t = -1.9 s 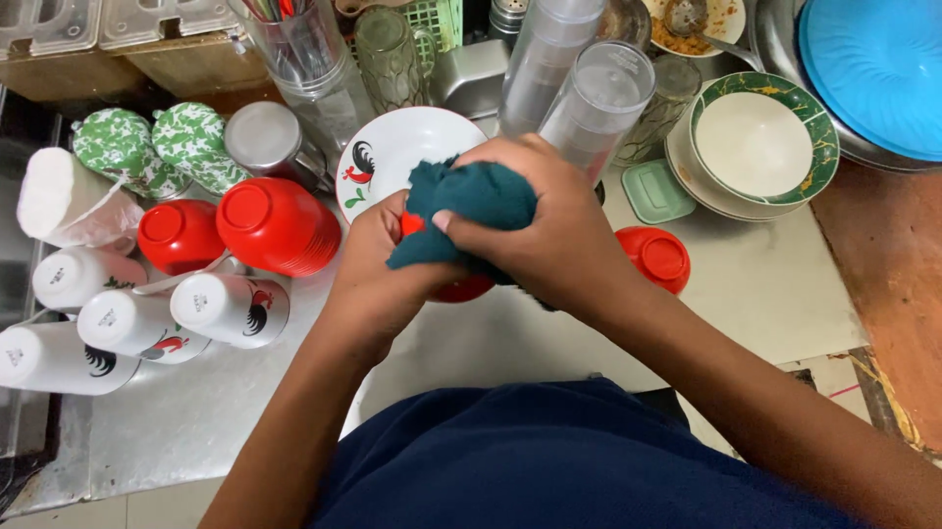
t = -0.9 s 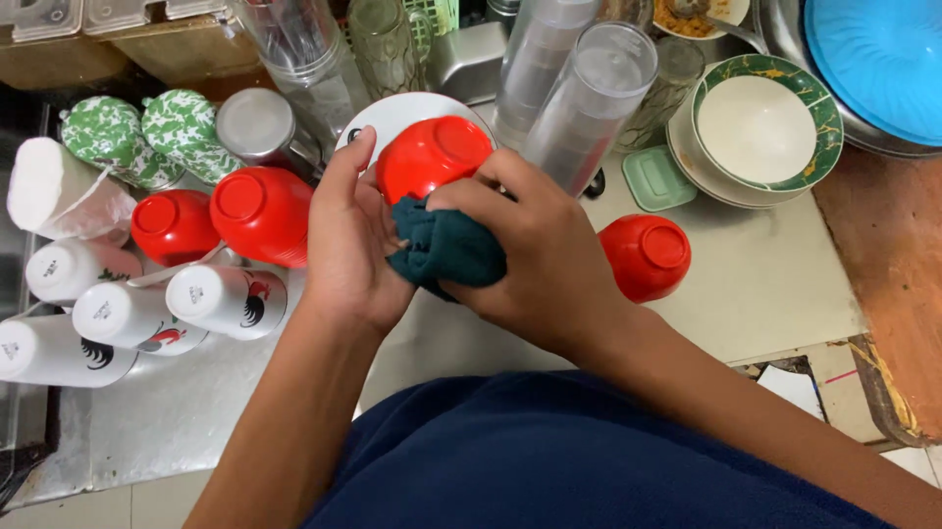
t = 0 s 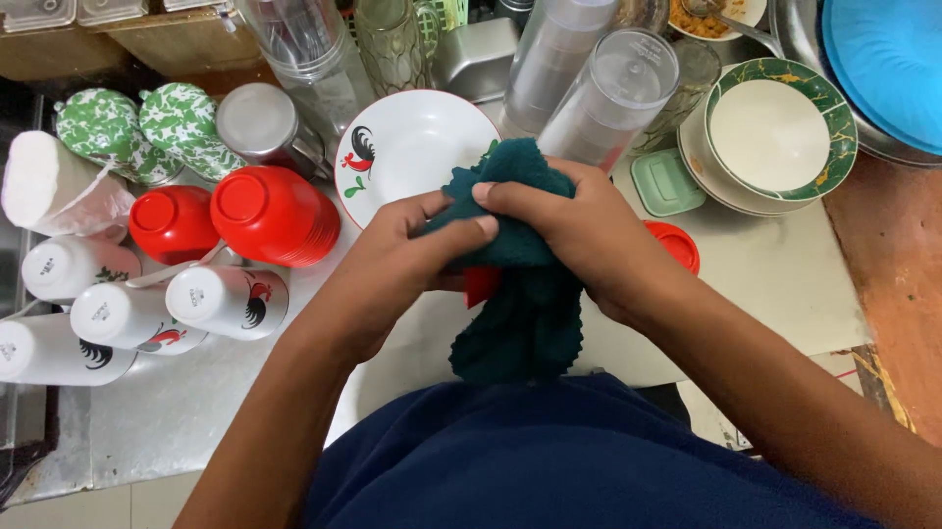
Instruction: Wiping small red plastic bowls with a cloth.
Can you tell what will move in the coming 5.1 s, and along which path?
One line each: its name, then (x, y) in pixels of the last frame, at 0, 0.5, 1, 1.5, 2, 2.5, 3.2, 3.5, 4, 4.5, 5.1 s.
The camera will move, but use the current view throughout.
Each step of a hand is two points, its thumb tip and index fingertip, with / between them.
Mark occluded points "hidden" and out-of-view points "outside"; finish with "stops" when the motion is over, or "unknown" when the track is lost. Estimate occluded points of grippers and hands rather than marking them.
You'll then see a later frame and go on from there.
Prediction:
small red plastic bowl: (480, 272) (483, 257) (463, 248) (459, 251) (472, 243) (451, 223) (461, 248) (451, 221) (453, 253) (459, 231) (442, 257)
dark green cloth: (515, 257) (521, 242) (499, 184) (484, 180) (507, 170) (512, 179) (481, 186) (499, 188) (484, 193) (522, 189) (477, 202)
left hand: (480, 225)/(496, 221) (496, 285)/(505, 250) (452, 215)/(488, 188) (453, 238)/(487, 225) (468, 239)/(497, 235) (443, 226)/(479, 194) (450, 209)/(491, 196) (446, 217)/(477, 186) (456, 241)/(487, 234) (438, 223)/(488, 199) (444, 215)/(481, 216)
right hand: (487, 193)/(483, 195) (501, 177)/(489, 189) (477, 183)/(487, 155) (446, 194)/(471, 149) (484, 142)/(492, 143) (478, 144)/(483, 154) (446, 189)/(474, 143) (459, 185)/(488, 148) (447, 200)/(473, 147) (481, 171)/(489, 152) (439, 214)/(461, 161)

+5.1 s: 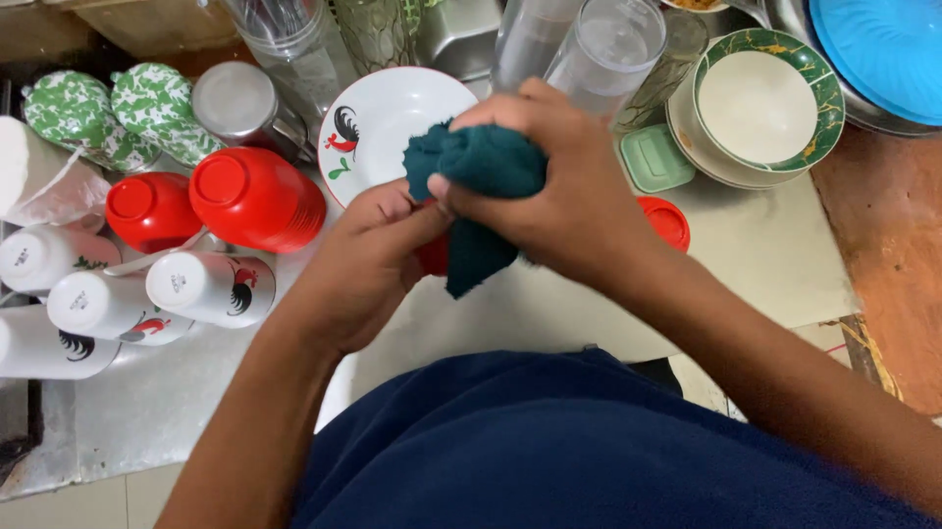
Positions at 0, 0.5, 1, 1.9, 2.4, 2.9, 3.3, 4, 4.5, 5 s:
small red plastic bowl: (442, 238) (450, 216) (432, 194) (409, 175) (468, 255) (464, 179) (498, 252) (450, 183) (460, 187) (488, 272)
dark green cloth: (478, 179) (495, 161) (514, 157) (439, 220) (504, 215) (544, 167) (486, 214) (476, 217) (540, 183) (469, 190)
left hand: (444, 194)/(481, 195) (416, 179)/(462, 167) (358, 148)/(425, 134) (306, 124)/(437, 138) (474, 277)/(497, 229) (420, 149)/(471, 122) (434, 154)/(520, 187) (396, 141)/(476, 150) (427, 173)/(461, 145) (487, 260)/(503, 240)
right hand: (440, 191)/(461, 135) (459, 147)/(473, 124) (486, 128)/(486, 113) (419, 233)/(421, 175) (466, 162)/(465, 176) (542, 103)/(530, 117) (459, 219)/(475, 161) (460, 236)/(465, 169) (516, 142)/(521, 138) (444, 194)/(471, 166)

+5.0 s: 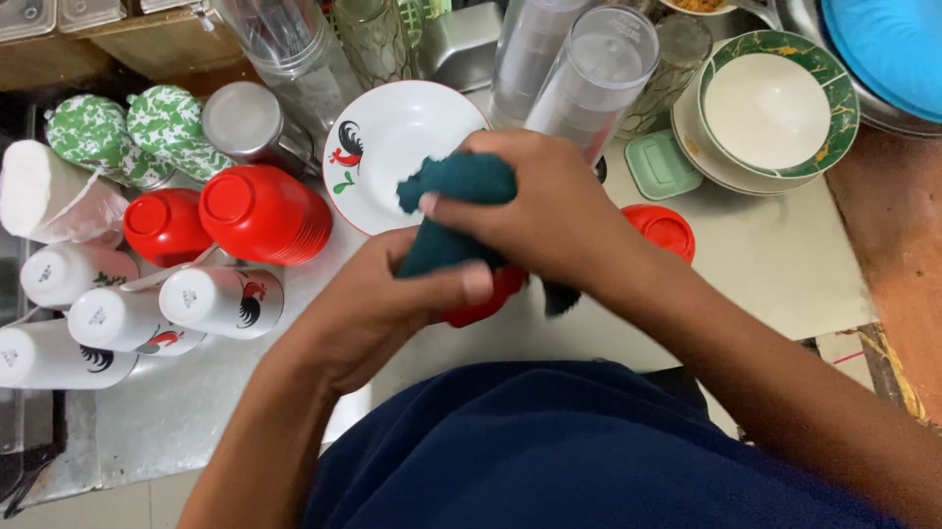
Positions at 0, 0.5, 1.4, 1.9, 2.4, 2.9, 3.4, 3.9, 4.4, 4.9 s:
small red plastic bowl: (478, 287) (411, 206) (423, 272) (357, 181) (438, 290) (388, 200) (400, 243) (418, 257) (407, 209) (427, 269)
dark green cloth: (459, 206) (438, 236) (412, 214) (440, 198) (430, 216) (412, 251) (495, 216) (438, 214) (441, 252) (496, 226)
left hand: (474, 276)/(495, 254) (355, 181)/(430, 176) (365, 205)/(441, 214) (314, 180)/(358, 146) (441, 318)/(449, 276) (321, 182)/(397, 176) (373, 251)/(408, 195) (458, 303)/(469, 262) (360, 191)/(417, 175) (398, 256)/(442, 220)
right hand: (434, 211)/(462, 182) (428, 258)/(434, 188) (391, 218)/(411, 175) (417, 181)/(436, 159) (398, 200)/(426, 193) (414, 279)/(404, 207) (477, 160)/(460, 173) (417, 243)/(440, 186) (420, 293)/(437, 208) (474, 189)/(460, 171)

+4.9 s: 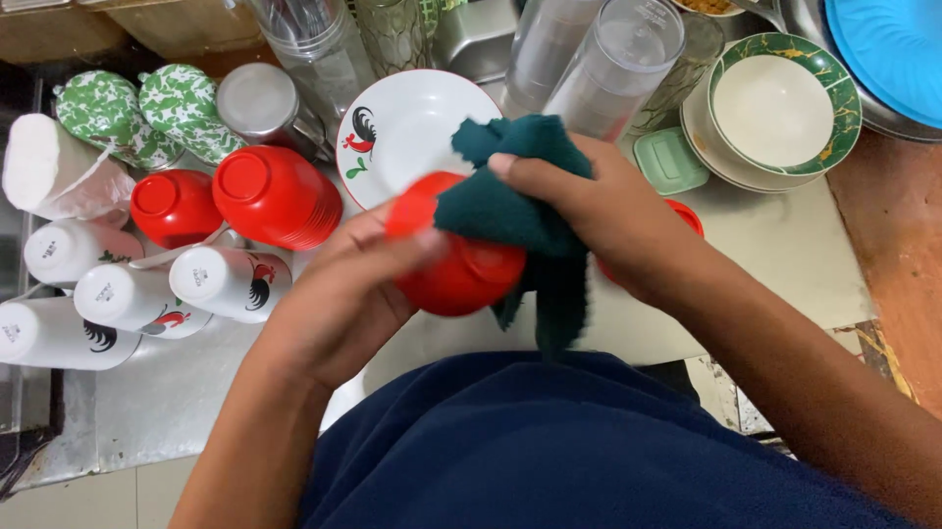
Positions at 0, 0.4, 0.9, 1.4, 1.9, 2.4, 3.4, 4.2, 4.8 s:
small red plastic bowl: (453, 247) (438, 238) (415, 206) (478, 289) (444, 228) (454, 231) (487, 285) (441, 221) (442, 213)
dark green cloth: (523, 206) (474, 226) (493, 208) (513, 217) (488, 217) (536, 190) (480, 215) (500, 190) (524, 171)
left hand: (428, 231)/(467, 199) (409, 177)/(473, 185) (375, 185)/(416, 163) (473, 304)/(494, 249) (412, 187)/(466, 191) (404, 197)/(460, 170) (497, 309)/(509, 257) (433, 214)/(455, 173) (435, 211)/(463, 174)
right hand: (506, 166)/(485, 151) (443, 256)/(465, 184) (466, 210)/(480, 178) (487, 182)/(477, 192) (464, 234)/(486, 176) (525, 148)/(506, 156) (449, 200)/(472, 183) (467, 186)/(485, 149) (490, 162)/(517, 126)

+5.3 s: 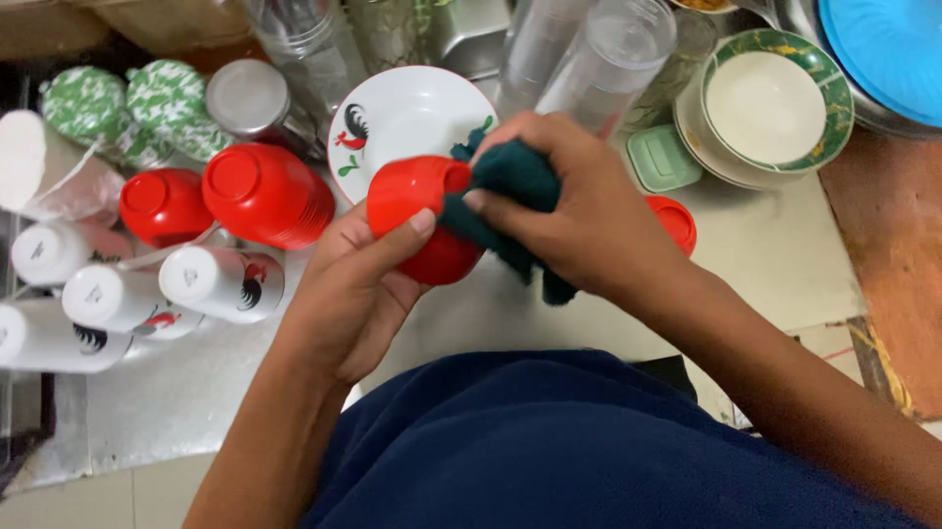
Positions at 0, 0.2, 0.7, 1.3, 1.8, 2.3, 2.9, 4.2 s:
small red plastic bowl: (425, 219) (440, 229) (439, 214) (461, 221) (513, 218) (503, 232) (523, 195) (481, 199)
dark green cloth: (511, 198) (522, 206) (534, 200) (546, 198) (593, 193) (584, 216) (604, 220) (527, 171)
left hand: (421, 213)/(445, 181) (439, 227)/(459, 198) (436, 205)/(461, 184) (458, 213)/(481, 189) (516, 210)/(526, 192) (500, 224)/(510, 203) (447, 183)/(487, 154) (439, 123)/(494, 126)
right hand: (475, 206)/(488, 156) (489, 194)/(508, 155) (498, 190)/(514, 154) (508, 187)/(517, 147) (563, 185)/(563, 152) (554, 209)/(553, 180) (623, 125)/(555, 116) (524, 206)/(506, 141)

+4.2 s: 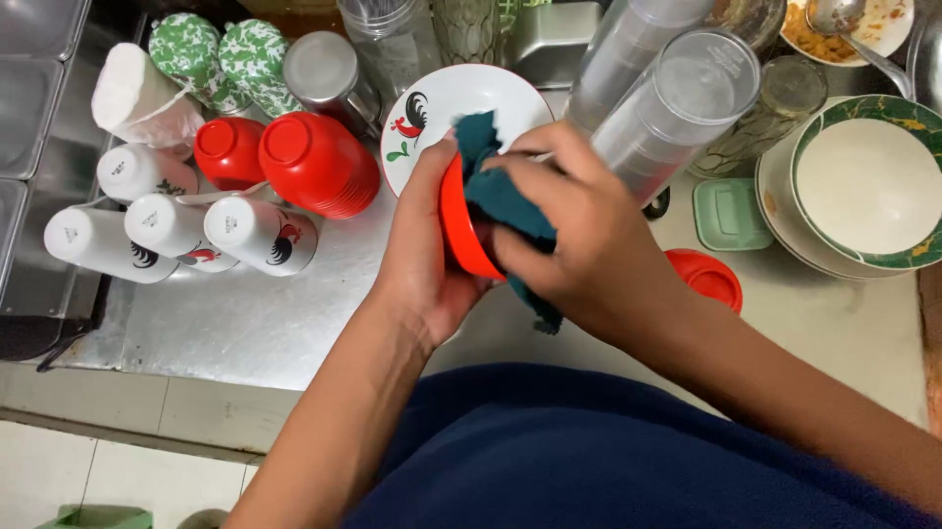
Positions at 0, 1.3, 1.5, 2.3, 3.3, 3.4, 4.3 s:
small red plastic bowl: (471, 217) (501, 196) (491, 200) (488, 212) (499, 211) (523, 229) (496, 223)
dark green cloth: (508, 203) (529, 244) (530, 273) (526, 267) (529, 280) (525, 330) (535, 272)
left hand: (440, 139)/(502, 150) (466, 126)/(509, 141) (467, 131)/(509, 147) (451, 151)/(496, 161) (470, 149)/(510, 164) (511, 161)/(521, 174) (480, 150)/(524, 162)
right hand: (499, 235)/(491, 170) (504, 209)/(514, 140) (509, 232)/(481, 199) (494, 225)/(500, 157) (509, 217)/(486, 154) (498, 249)/(481, 191) (496, 223)/(492, 192)

